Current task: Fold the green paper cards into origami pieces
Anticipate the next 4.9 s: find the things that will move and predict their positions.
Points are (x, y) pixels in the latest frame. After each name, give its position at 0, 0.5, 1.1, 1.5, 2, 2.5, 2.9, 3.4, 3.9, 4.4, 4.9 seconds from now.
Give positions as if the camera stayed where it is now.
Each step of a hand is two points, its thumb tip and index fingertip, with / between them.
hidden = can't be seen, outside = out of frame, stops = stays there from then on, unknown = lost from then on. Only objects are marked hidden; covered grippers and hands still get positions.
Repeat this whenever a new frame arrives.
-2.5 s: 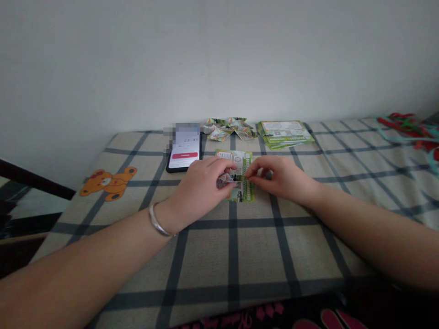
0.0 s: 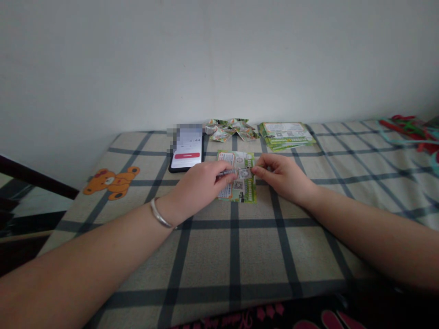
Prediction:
folded green paper origami piece: (241, 172) (244, 173) (242, 172) (243, 170) (240, 174) (242, 178) (241, 171) (236, 172) (248, 148) (245, 139) (239, 131)
left hand: (236, 176)/(234, 175) (233, 177)/(233, 179) (231, 173)/(233, 173) (230, 171)/(236, 172) (235, 179)/(232, 177) (235, 180)/(232, 180) (235, 177)/(231, 172) (232, 179)/(234, 154) (225, 170)/(232, 155) (239, 190)/(244, 171) (242, 199)/(244, 170)
right hand: (251, 169)/(260, 177) (247, 178)/(251, 178) (248, 172)/(254, 179) (252, 167)/(255, 179) (245, 181)/(246, 177) (244, 181)/(250, 183) (246, 175)/(246, 171) (249, 181)/(246, 180) (262, 156)/(263, 157) (255, 143)/(256, 145) (251, 135)/(252, 135)

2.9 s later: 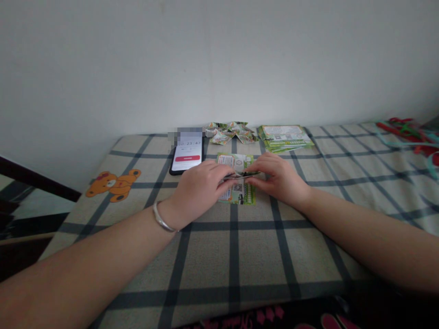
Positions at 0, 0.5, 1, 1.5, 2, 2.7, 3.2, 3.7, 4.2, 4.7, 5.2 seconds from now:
folded green paper origami piece: (239, 176) (235, 177) (246, 154) (243, 145) (238, 136) (234, 137) stops
green printed paper card: (236, 179) (236, 179) (236, 179) (236, 179) (236, 179) (239, 179) (239, 179) (239, 179) (239, 186) (247, 194) (246, 189)
left hand: (234, 181)/(230, 176) (231, 183)/(233, 159) (224, 174)/(231, 161) (238, 193)/(243, 175) (241, 202)/(243, 174) (238, 194)/(236, 168) (244, 191)/(238, 182) (247, 196)/(241, 182) (233, 185)/(237, 173) (237, 183)/(243, 177) (237, 178)/(242, 174)
right hand: (245, 179)/(245, 175) (248, 185)/(244, 184) (260, 160)/(261, 162) (253, 148)/(255, 150) (250, 139)/(250, 140) (255, 193)/(246, 174) (253, 201)/(243, 181) (255, 201)/(244, 189) (261, 204)/(254, 205) (263, 208)/(263, 206) (257, 191)/(262, 193)

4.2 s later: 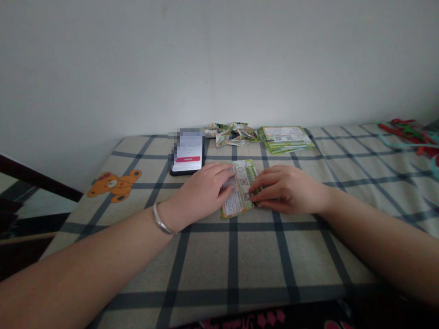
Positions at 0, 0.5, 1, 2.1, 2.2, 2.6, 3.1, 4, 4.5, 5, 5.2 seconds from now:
green printed paper card: (238, 187) (246, 195) (245, 191) (249, 184) (249, 184) (249, 184) (249, 185) (247, 193) stops
left hand: (232, 186)/(236, 175) (236, 185)/(242, 178) (235, 180)/(241, 175) (238, 188)/(242, 182) (238, 188)/(241, 182) (238, 189)/(240, 179) (239, 189)/(243, 182) (237, 192)/(239, 179) (235, 192)/(233, 181) stops
right hand: (260, 206)/(253, 206) (261, 210)/(262, 207) (256, 192)/(261, 194) (255, 177)/(261, 175) (255, 177)/(260, 173) (255, 175)/(258, 170) (254, 176)/(258, 172) (253, 180)/(256, 179) (252, 184)/(255, 177) (251, 185)/(250, 178) (250, 184)/(250, 179)

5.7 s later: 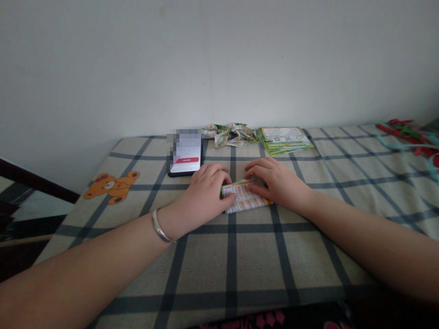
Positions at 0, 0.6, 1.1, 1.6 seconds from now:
green printed paper card: (246, 196) (246, 195) (244, 192) (243, 186)
left hand: (232, 193)/(228, 185) (230, 191)/(233, 176) (227, 183)/(229, 176) (226, 178)/(225, 169)
right hand: (248, 186)/(246, 179) (248, 187)/(249, 181) (251, 184)/(250, 178) (254, 179)/(257, 173)

